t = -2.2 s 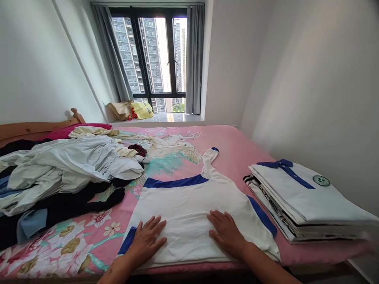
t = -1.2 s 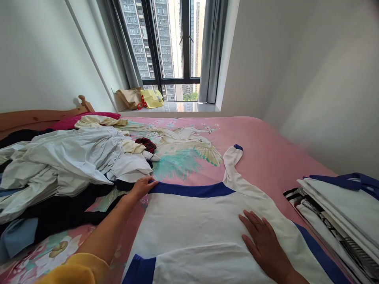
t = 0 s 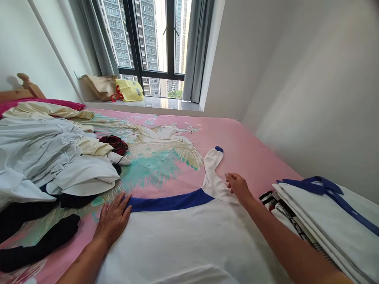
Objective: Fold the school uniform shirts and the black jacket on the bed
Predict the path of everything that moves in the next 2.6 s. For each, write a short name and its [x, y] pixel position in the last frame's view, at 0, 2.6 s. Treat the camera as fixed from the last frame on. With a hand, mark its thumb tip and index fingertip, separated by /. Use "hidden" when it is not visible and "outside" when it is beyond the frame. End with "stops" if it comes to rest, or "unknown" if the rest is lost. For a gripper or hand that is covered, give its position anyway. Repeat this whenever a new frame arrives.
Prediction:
white long-sleeved shirt with blue trim: [187, 245] outside
left hand: [129, 207]/[130, 195] outside

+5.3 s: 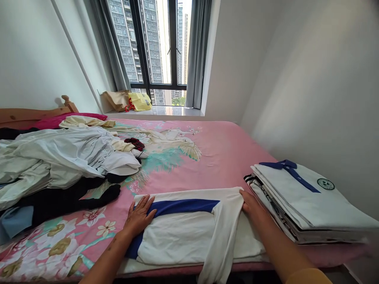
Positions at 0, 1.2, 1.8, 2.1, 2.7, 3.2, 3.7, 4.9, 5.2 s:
left hand: [155, 209]/[154, 197] [130, 205]/[129, 200] [225, 240]/[218, 216] [210, 224]/[209, 210] [191, 209]/[187, 203] [146, 216]/[142, 209] [134, 208]/[132, 208] [157, 207]/[156, 196] [180, 210]/[181, 212]
right hand: [237, 186]/[236, 191] [222, 204]/[219, 194] [221, 203]/[219, 193] [221, 203]/[219, 193] [220, 204]/[219, 194] [220, 205]/[219, 195] [221, 206]/[219, 195] [217, 209]/[219, 193] [217, 208]/[219, 193]

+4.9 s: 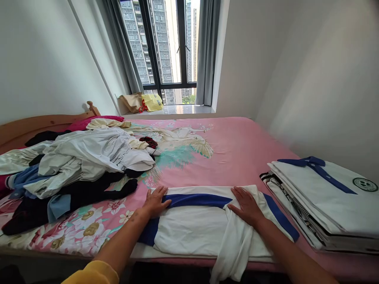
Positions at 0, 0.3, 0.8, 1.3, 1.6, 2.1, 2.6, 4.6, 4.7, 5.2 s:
white long-sleeved shirt with blue trim: [208, 221] [209, 220] [209, 220] [209, 221] [207, 222] [208, 222] [207, 218] [218, 227] [228, 236] [220, 230]
left hand: [170, 201]/[169, 190] [192, 204]/[193, 206] [193, 206]/[197, 205] [193, 208]/[196, 208] [187, 208]/[188, 208] [180, 196]/[185, 195] [181, 198]/[178, 186] outside outside outside
right hand: [230, 205]/[231, 189] [229, 204]/[231, 189] [230, 203]/[232, 189] [201, 196]/[194, 196] [193, 201]/[191, 194] [190, 206]/[189, 194] [213, 192]/[212, 185] [242, 205]/[242, 191] [243, 206]/[242, 192] [247, 209]/[242, 192]

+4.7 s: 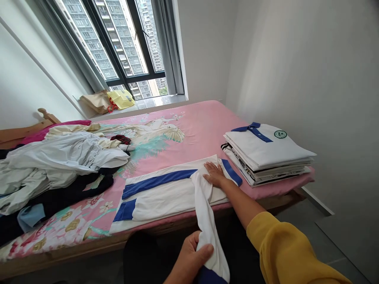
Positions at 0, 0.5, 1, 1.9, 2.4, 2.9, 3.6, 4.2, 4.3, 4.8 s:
left hand: [210, 246]/[209, 245] [199, 232]/[211, 232] [206, 238]/[211, 244] [201, 237]/[202, 242] [197, 235]/[201, 237] [195, 232]/[200, 236] [202, 234]/[209, 235] [197, 231]/[202, 236] [196, 232]/[200, 236] [194, 231]/[198, 231]
right hand: [204, 174]/[204, 164] [207, 175]/[204, 164] [220, 229]/[220, 220] [213, 220]/[215, 224] [211, 215]/[214, 220] [218, 215]/[218, 214] [213, 244]/[210, 241] [212, 266]/[209, 256] [213, 259]/[210, 248] [210, 263]/[207, 249]

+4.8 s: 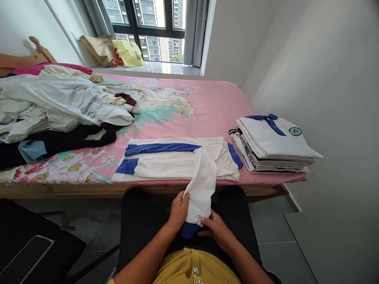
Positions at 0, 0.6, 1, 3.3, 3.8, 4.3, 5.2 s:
left hand: [190, 193]/[193, 195] [193, 193]/[196, 195] [199, 202]/[197, 209] unknown
right hand: [200, 219]/[197, 210] [194, 222]/[193, 208] [203, 214]/[199, 202] [225, 166]/[218, 157] [221, 164]/[210, 159] [219, 159]/[208, 152] [210, 146]/[210, 148]

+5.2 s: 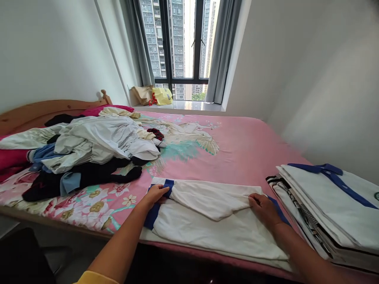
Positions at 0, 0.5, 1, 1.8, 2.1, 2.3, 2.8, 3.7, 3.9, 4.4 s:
left hand: [172, 186]/[168, 190] [172, 192]/[167, 194] [163, 188]/[162, 192] [165, 193]/[160, 196] [169, 192]/[168, 185] [200, 214]/[201, 212] [220, 214]/[215, 211] unknown
right hand: [251, 199]/[250, 202] [250, 198]/[250, 199] [250, 200]/[250, 201] [251, 201]/[251, 194] [252, 198]/[253, 191] [254, 199]/[254, 191] [255, 196]/[251, 191] [243, 190]/[242, 193] [243, 190]/[242, 193] [251, 189]/[245, 187]

